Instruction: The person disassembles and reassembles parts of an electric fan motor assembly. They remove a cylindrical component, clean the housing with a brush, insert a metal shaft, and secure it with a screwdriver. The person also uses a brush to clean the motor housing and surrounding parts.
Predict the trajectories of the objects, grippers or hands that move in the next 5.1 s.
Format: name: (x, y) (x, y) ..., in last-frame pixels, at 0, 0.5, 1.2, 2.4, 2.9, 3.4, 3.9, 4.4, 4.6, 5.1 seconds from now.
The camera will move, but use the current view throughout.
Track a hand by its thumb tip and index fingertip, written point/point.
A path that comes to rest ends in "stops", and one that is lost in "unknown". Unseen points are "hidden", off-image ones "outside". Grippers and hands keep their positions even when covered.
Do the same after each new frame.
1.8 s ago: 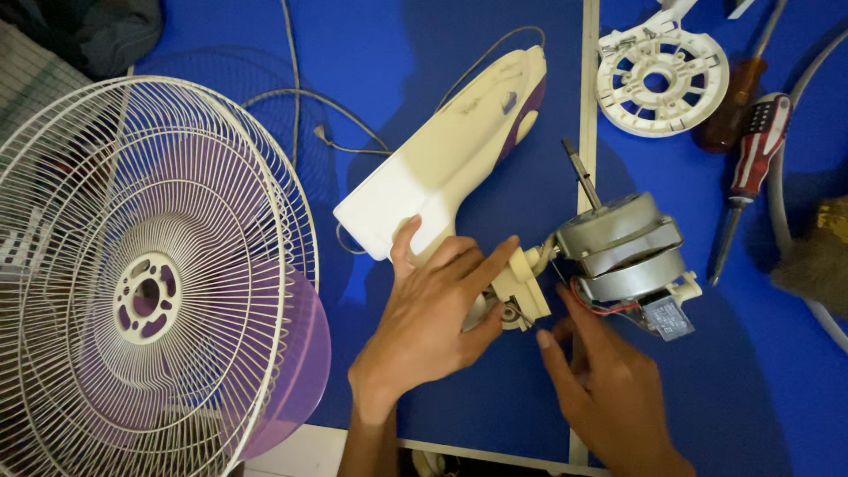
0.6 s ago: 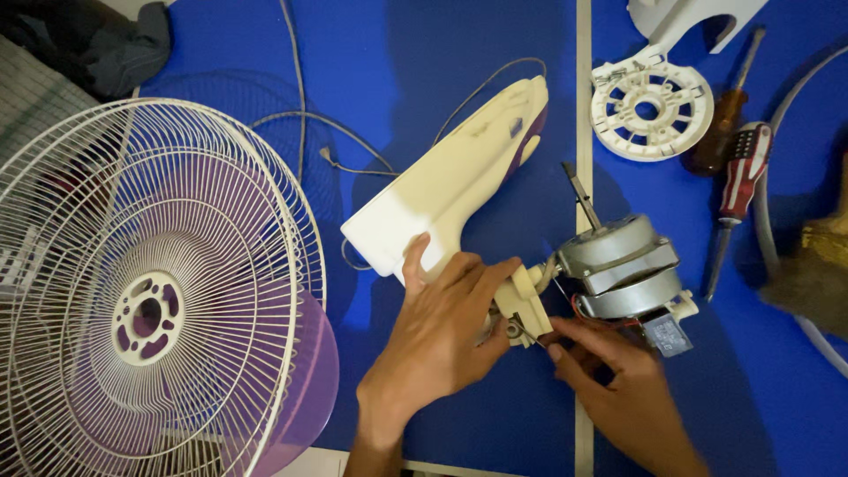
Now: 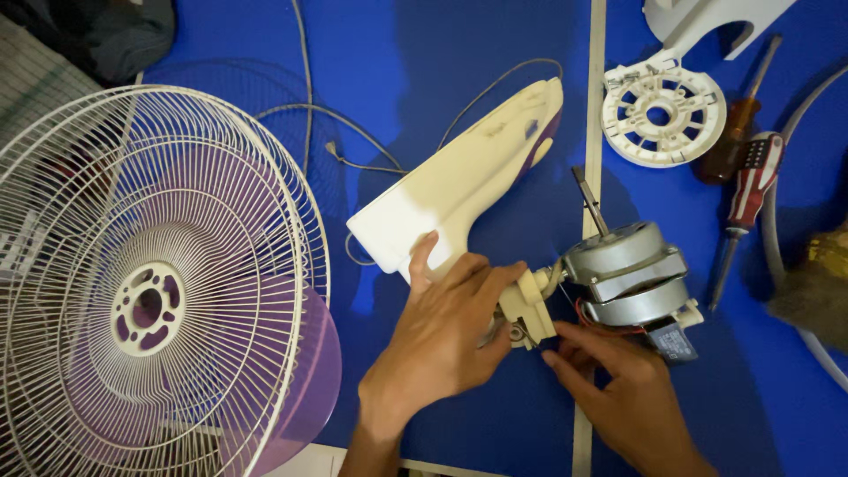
wide wooden-handled paintbrush: (819, 278) (819, 278) (819, 278) (819, 278) (819, 278) (819, 278) (819, 278) (845, 268) (836, 274) outside
small metal torsion spring: (523, 333) (525, 334) (527, 326) (531, 337) (533, 348) (763, 265) (696, 267) stops
cream plastic fan neck bracket: (527, 309) (527, 312) (534, 308) (544, 326) (535, 340) stops
cream and purple fan stand housing: (457, 179) (456, 183) (451, 187) (460, 207) (460, 202) (460, 202) (460, 202) (460, 202) (460, 202) (456, 192)
silver fan motor: (628, 276) (628, 276) (633, 276) (654, 303) (653, 316) stops
left hand: (508, 329)/(516, 268) (502, 327)/(520, 262) (514, 323)/(532, 254) (517, 326)/(539, 260) (523, 289)/(526, 237) (520, 289)/(528, 260) (534, 321)/(519, 269) (495, 293)/(503, 274) (492, 289)/(497, 272) (505, 369)/(507, 324)
right hand: (552, 361)/(555, 322) (558, 363)/(556, 328) (558, 352)/(554, 313) (553, 350)/(564, 313) (562, 364)/(570, 359) (756, 279)/(766, 279) (723, 277)/(734, 266) (788, 276)/(801, 272) (793, 289)/(808, 283) (818, 317)/(837, 304)

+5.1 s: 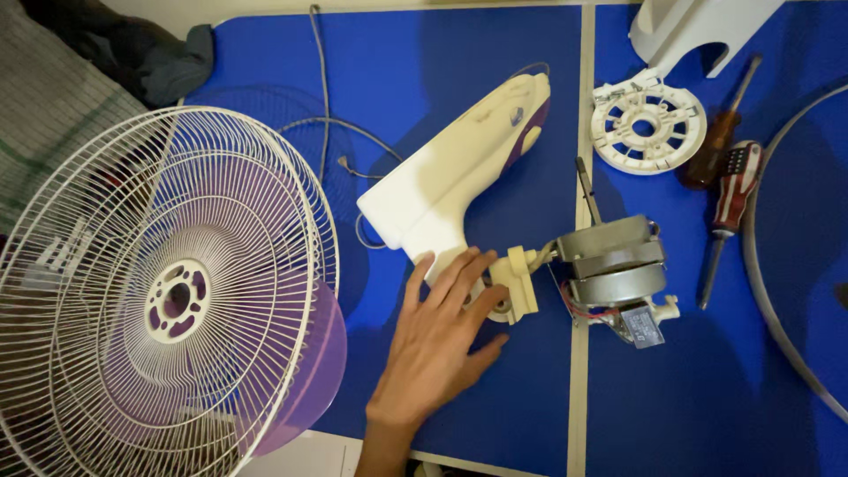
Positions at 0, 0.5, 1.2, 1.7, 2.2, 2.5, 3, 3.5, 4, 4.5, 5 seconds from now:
wide wooden-handled paintbrush: (841, 297) (798, 298) (778, 289) (655, 250) (605, 247) (645, 234) (667, 227) (675, 200) (630, 249) (630, 276) (658, 263)
cream plastic fan neck bracket: (513, 284) (520, 285) (534, 275) (530, 282) (516, 286) (531, 270) (514, 271) (514, 274) (490, 275) stops
silver fan motor: (612, 262) (619, 264) (635, 257) (608, 240) stops
left hand: (500, 341)/(502, 298) (504, 328)/(499, 289) (518, 307)/(495, 287) (513, 317)/(484, 296) (480, 317)/(479, 295) (492, 288)/(482, 275) (471, 275)/(468, 264) (471, 291)/(468, 268) (466, 293)/(464, 267) (466, 297)/(466, 273) (472, 298)/(466, 284)
right hand: (796, 308)/(813, 297) (782, 328)/(800, 309) (775, 340)/(801, 303) (641, 285)/(689, 253) (593, 270)/(612, 252) (646, 254)/(671, 230) (657, 245)/(687, 218) (643, 241)/(731, 193) (606, 277)/(649, 213) (613, 304)/(643, 251) (646, 282)/(706, 229)

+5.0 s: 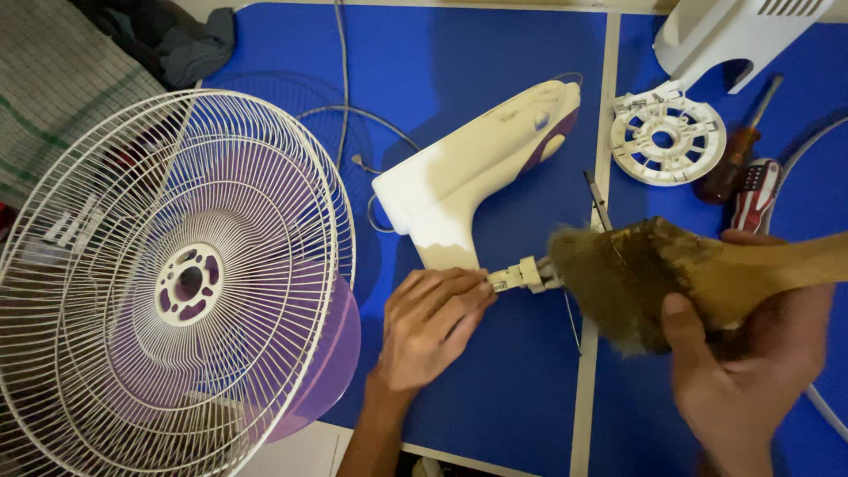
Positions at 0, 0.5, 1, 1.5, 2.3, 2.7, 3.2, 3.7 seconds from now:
wide wooden-handled paintbrush: (702, 281) (677, 284) (645, 299) (734, 289) outside stops
small metal torsion spring: (671, 241) (671, 241) (671, 241) (671, 241) (671, 241) (671, 241) (612, 305) (561, 334)
cream plastic fan neck bracket: (519, 276) (512, 274) (505, 271) (522, 277) (531, 288) (534, 297) (537, 295) (541, 295)
cream and purple fan stand housing: (470, 162) (469, 162) (473, 163) (484, 161) (493, 165) (490, 171) stops
left hand: (488, 301)/(484, 287) (482, 293)/(474, 278) (481, 291)/(477, 274) (486, 293)/(480, 277) (504, 324)/(505, 303) (512, 348)/(513, 332) (510, 345)/(526, 332) (515, 329)/(519, 310)
right hand: (673, 296)/(740, 245) (638, 309)/(689, 255) (617, 328)/(654, 269) unknown

